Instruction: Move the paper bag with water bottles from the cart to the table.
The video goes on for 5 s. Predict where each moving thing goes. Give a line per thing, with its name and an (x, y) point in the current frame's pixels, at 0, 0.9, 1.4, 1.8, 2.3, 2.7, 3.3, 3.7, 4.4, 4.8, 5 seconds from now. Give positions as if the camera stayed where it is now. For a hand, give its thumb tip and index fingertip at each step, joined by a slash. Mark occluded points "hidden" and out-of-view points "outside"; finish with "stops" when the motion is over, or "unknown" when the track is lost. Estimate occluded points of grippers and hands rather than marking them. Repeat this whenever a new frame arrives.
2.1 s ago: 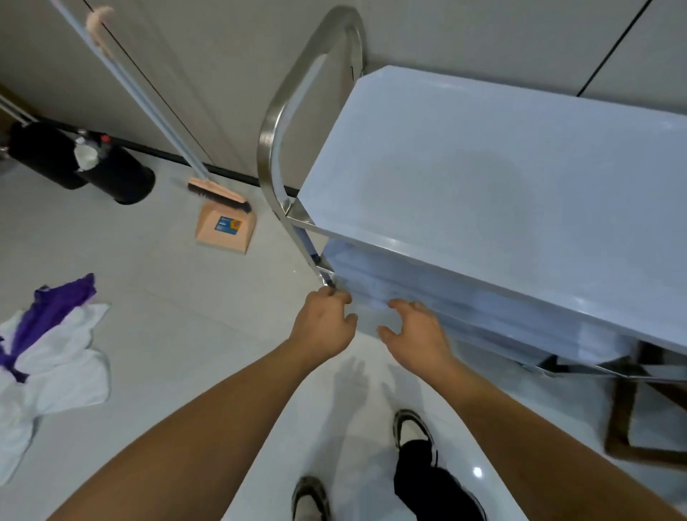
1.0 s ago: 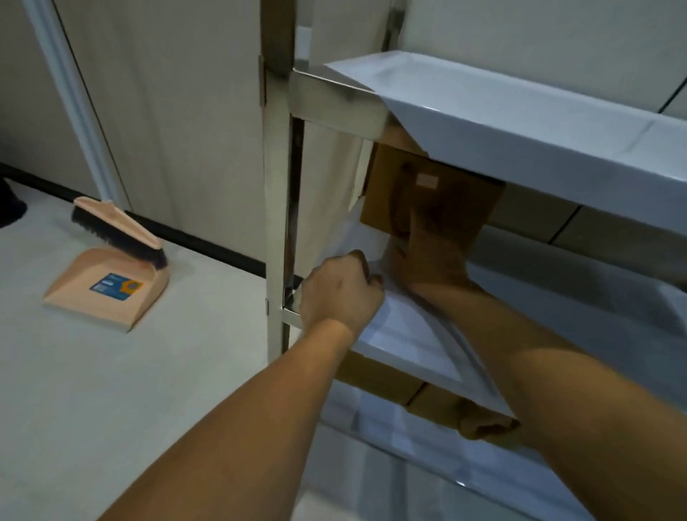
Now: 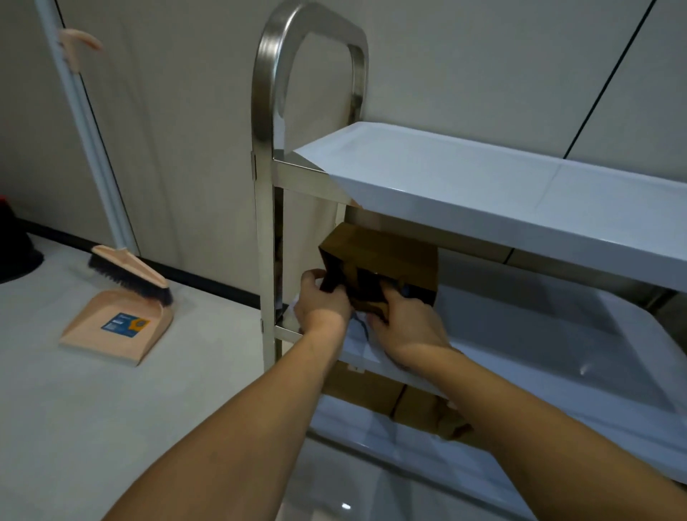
brown paper bag with water bottle: (380, 266) (408, 292) (466, 282) outside hidden hidden hidden hidden hidden hidden hidden
left hand: (336, 285)/(330, 272) (402, 329)/(377, 333) (446, 330)/(463, 339) (675, 158)/outside unknown
right hand: (368, 309)/(375, 281) (416, 391)/(423, 400) (502, 385)/(478, 334) (649, 263)/(603, 263) unknown

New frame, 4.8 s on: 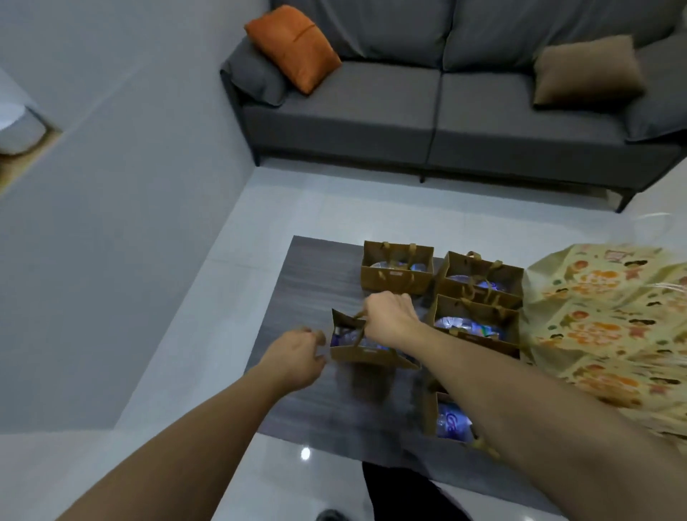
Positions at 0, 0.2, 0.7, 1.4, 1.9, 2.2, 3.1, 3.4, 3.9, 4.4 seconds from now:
brown paper bag with water bottle: (367, 344) (372, 314) (382, 294) (413, 294) (413, 294) hidden hidden hidden hidden hidden
left hand: (327, 353)/(323, 337) (334, 335)/(331, 322) (361, 312)/(359, 305) (497, 386)/(497, 371) outside unknown
right hand: (372, 323)/(369, 323) (372, 304)/(377, 305) (389, 297)/(391, 281) (498, 444)/(527, 410) outside unknown

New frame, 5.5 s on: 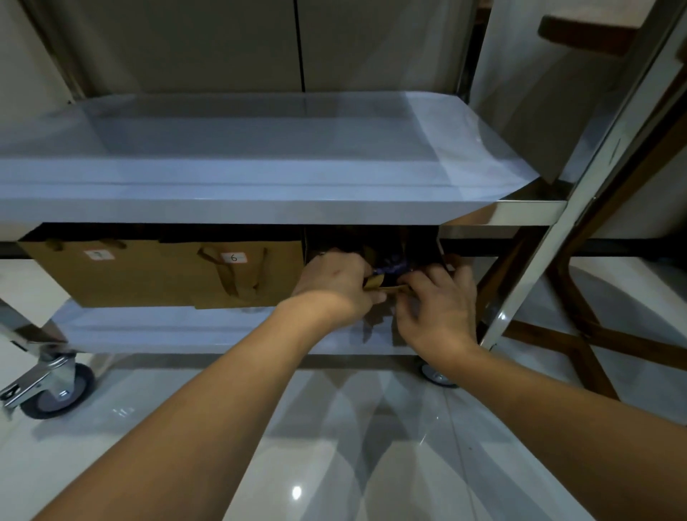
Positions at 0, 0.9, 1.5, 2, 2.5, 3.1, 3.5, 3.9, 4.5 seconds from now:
left hand: (385, 290)/(368, 287) (391, 323)/(377, 294) (405, 300)/(394, 306) (619, 140)/(533, 160) unknown
right hand: (402, 299)/(406, 288) (413, 313)/(413, 302) (426, 324)/(425, 294) outside unknown

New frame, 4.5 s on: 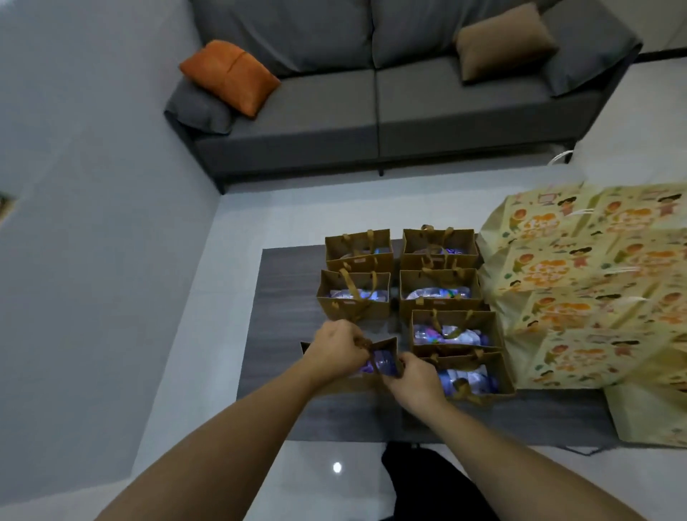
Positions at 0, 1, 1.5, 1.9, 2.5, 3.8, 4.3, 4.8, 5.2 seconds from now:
brown paper bag with water bottle: (352, 368) (353, 323) (349, 344) stops
left hand: (364, 349)/(366, 357) (364, 301)/(362, 298) (503, 360)/(528, 328) outside unknown
right hand: (382, 369)/(391, 367) (387, 329)/(392, 325) (500, 393)/(524, 387) outside unknown

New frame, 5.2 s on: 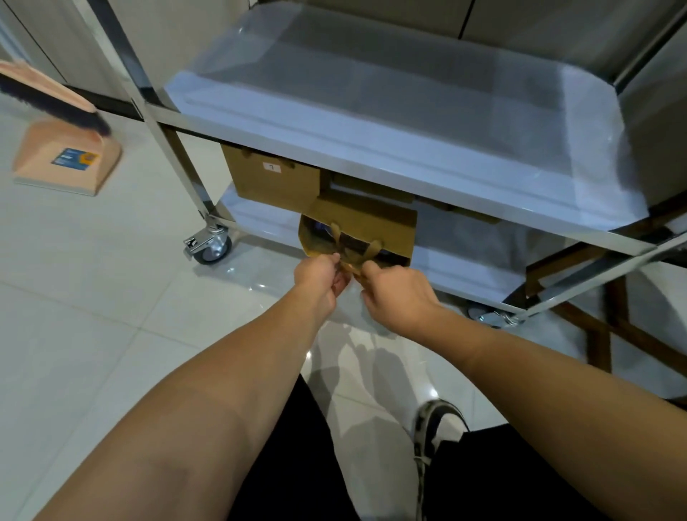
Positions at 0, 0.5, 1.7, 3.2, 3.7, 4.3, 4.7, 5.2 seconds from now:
right hand: (363, 286)/(365, 275) (394, 286)/(389, 288) unknown

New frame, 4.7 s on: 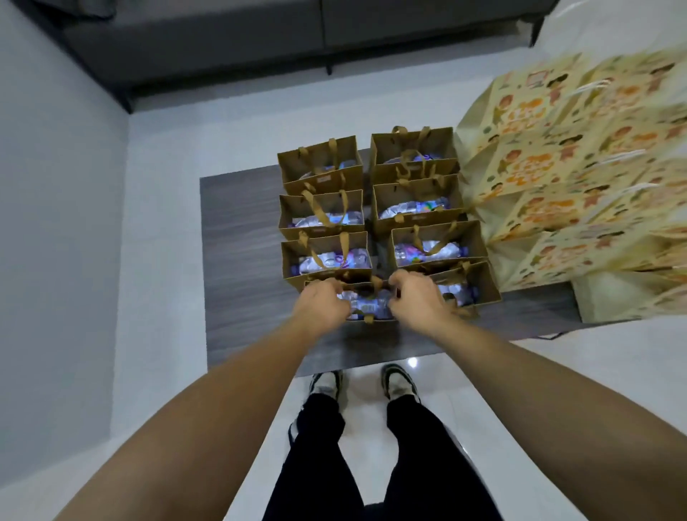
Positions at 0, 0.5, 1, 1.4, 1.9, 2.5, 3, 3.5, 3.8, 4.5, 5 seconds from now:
brown paper bag with water bottle: (363, 302) (344, 307) (331, 311) (348, 329) hidden hidden hidden hidden hidden hidden hidden
left hand: (347, 299)/(342, 290) (315, 341)/(311, 333) (317, 334)/(310, 328) (449, 292)/(439, 273) outside outside outside outside outside outside outside
right hand: (392, 299)/(390, 287) (368, 335)/(369, 321) (365, 338)/(368, 319) (483, 345)/(491, 330) outside outside outside outside outside outside outside

